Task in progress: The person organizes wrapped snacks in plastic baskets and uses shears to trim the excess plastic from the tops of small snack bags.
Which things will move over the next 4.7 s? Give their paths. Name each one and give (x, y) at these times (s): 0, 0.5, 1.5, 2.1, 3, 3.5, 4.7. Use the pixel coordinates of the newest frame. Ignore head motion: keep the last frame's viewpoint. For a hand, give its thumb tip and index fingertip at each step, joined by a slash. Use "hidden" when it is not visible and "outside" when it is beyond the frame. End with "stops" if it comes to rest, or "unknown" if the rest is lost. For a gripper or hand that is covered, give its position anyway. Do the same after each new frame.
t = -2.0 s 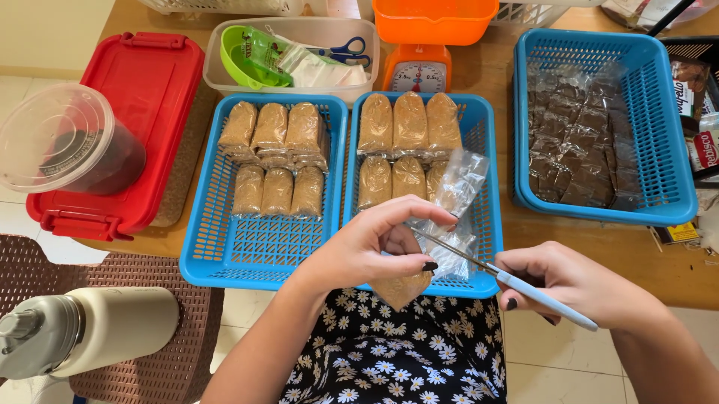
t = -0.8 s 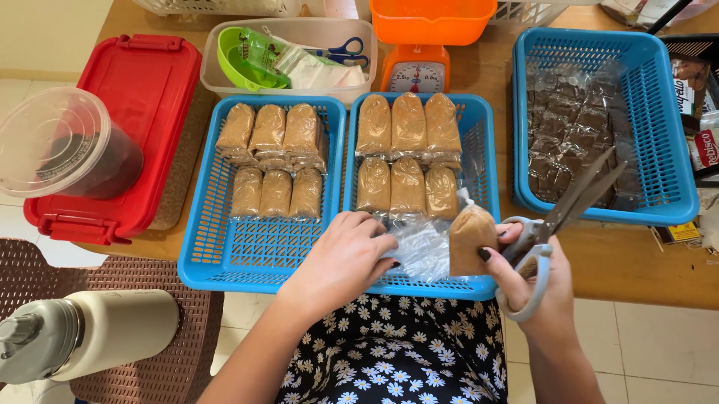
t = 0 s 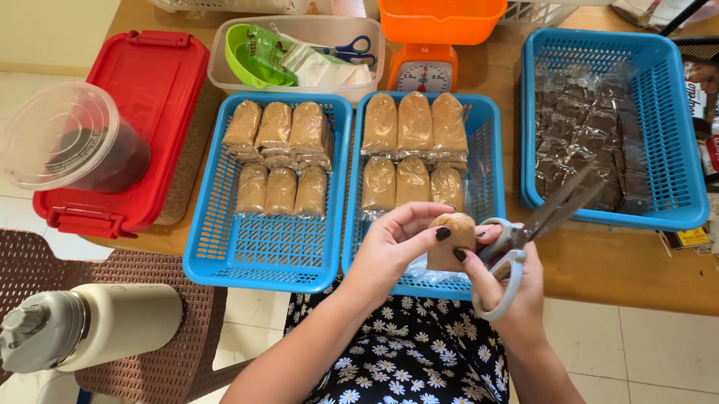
shears with pale blue handles: (524, 233) (544, 226) (538, 226) (531, 226) (529, 225) (532, 226) (499, 249)
tan snack bag: (451, 242) (311, 171) (246, 191) stops
tan snack bag: (412, 182) (412, 182) (412, 182) (412, 182) (422, 187) (470, 221) (440, 258)
left hand: (443, 233)/(451, 214) (308, 169)/(311, 140) (260, 196)/(263, 178) (278, 180)/(277, 161) (411, 183)/(416, 163) (442, 207)/(455, 180) (432, 222)/(445, 191)
right hand: (466, 254)/(483, 242) (483, 243)/(499, 234) (488, 239)/(500, 231) (483, 238)/(497, 233) (482, 233)/(497, 230) (472, 243)/(497, 226) (457, 271)/(465, 257)

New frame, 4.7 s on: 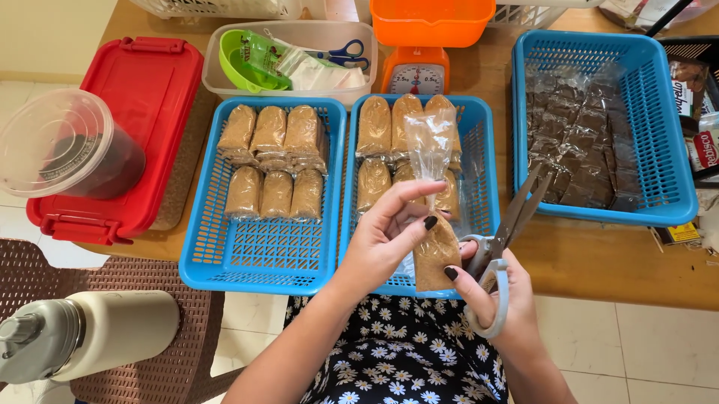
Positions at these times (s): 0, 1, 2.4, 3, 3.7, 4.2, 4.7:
shears with pale blue handles: (495, 247) (513, 275) (515, 240) (555, 235) (511, 238) (519, 234) (524, 229)
tan snack bag: (436, 256) (405, 278) (452, 251) (487, 240) (452, 245) (371, 200) (278, 194)
clear plastic bag top: (430, 146) (477, 185) (448, 148) (417, 240) hidden hidden hidden
left hand: (428, 221)/(440, 190) (431, 256)/(460, 232) (448, 215)/(452, 179) (402, 268)/(398, 255) (445, 235)/(450, 208) (357, 192)/(369, 165) (275, 174)/(272, 171)
right hand: (454, 270)/(462, 256) (525, 320)/(518, 303) (463, 265)/(479, 244) (498, 254)/(516, 241) (466, 260)/(480, 244) (468, 251)/(479, 243) (480, 243)/(490, 239)

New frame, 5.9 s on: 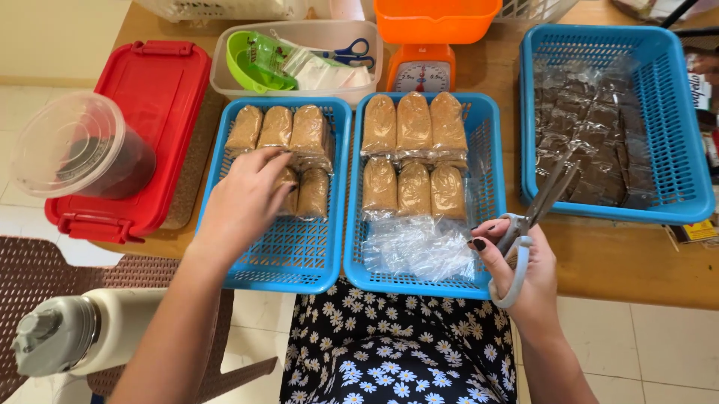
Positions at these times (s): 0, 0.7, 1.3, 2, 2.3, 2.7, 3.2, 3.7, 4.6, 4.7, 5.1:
shears with pale blue handles: (524, 226) (514, 231) (506, 232) (506, 230) (497, 239) (484, 250) (514, 277) (507, 270) (508, 270) (508, 271) (530, 237)
tan snack bag: (380, 186) (380, 186) (390, 186) (450, 232) (443, 247) (430, 257) (409, 254) (405, 273) (404, 272) (404, 271) (422, 243)
clear plastic bag top: hidden hidden hidden hidden hidden (431, 147) (444, 143) (473, 175) (474, 184) (468, 184) (446, 150)
left hand: (285, 188)/(287, 157) (388, 197)/(378, 165) (380, 171)/(390, 152) (432, 229)/(443, 205) (425, 235)/(451, 196) (428, 216)/(434, 208) (420, 224)/(443, 194) (428, 254)/(457, 223) (429, 257)/(456, 223) (428, 256)/(456, 219) (439, 223)/(445, 178)
right hand: (479, 237)/(494, 234) (472, 239)/(489, 237) (464, 241)/(481, 238) (463, 250)/(471, 235) (455, 264)/(465, 252) (442, 276)/(451, 260) (489, 304)/(493, 274) (515, 313)/(514, 305) (502, 298)/(521, 308) (504, 297)/(520, 307) (481, 283)/(488, 253)

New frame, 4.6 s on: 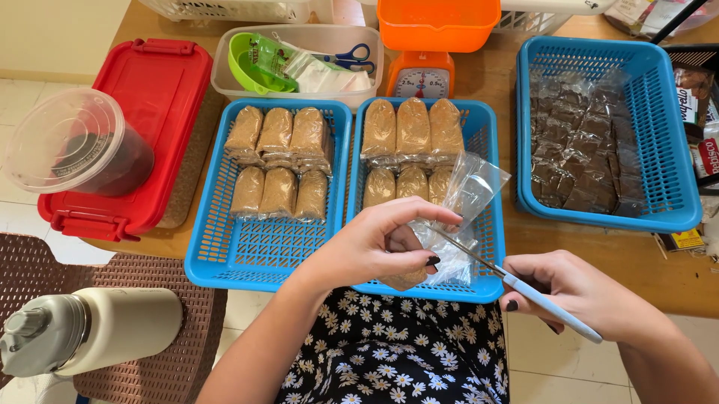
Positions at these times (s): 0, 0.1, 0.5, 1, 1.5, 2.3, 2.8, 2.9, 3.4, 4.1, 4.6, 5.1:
shears with pale blue handles: (503, 274) (503, 274) (525, 242) (545, 229) (533, 234) (514, 231) (545, 223) (557, 221) (534, 225) stops
tan snack bag: (404, 273) (405, 272) (422, 244) (484, 242) (473, 248) (455, 250) (370, 184) (328, 170) (310, 192) stops
clear plastic bag top: (473, 187) (467, 188) (446, 154) (447, 181) (422, 239) hidden hidden hidden hidden hidden hidden hidden
left hand: (428, 258)/(456, 226) (427, 257)/(455, 221) (438, 225)/(445, 182) (408, 210)/(426, 211) (419, 262)/(418, 238) (452, 233)/(456, 219) (348, 182)/(357, 148) (314, 159)/(321, 138) (306, 176)/(307, 168) (313, 216)/(319, 183) (309, 219)/(321, 184) (318, 201)/(321, 175)
right hand: (498, 301)/(516, 311) (499, 300)/(515, 310) (478, 286)/(485, 257) (496, 251)/(508, 235) (483, 256)/(497, 238) (468, 250)/(481, 229) (489, 239)/(496, 230) (504, 235)/(511, 226) (490, 239)/(493, 233) stops

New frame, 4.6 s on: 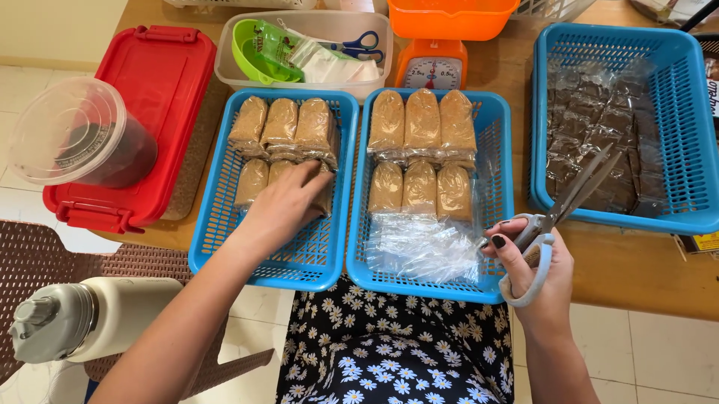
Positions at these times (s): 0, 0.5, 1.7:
left hand: (313, 213)/(326, 178) (322, 195)/(326, 169) (384, 176)/(385, 173)

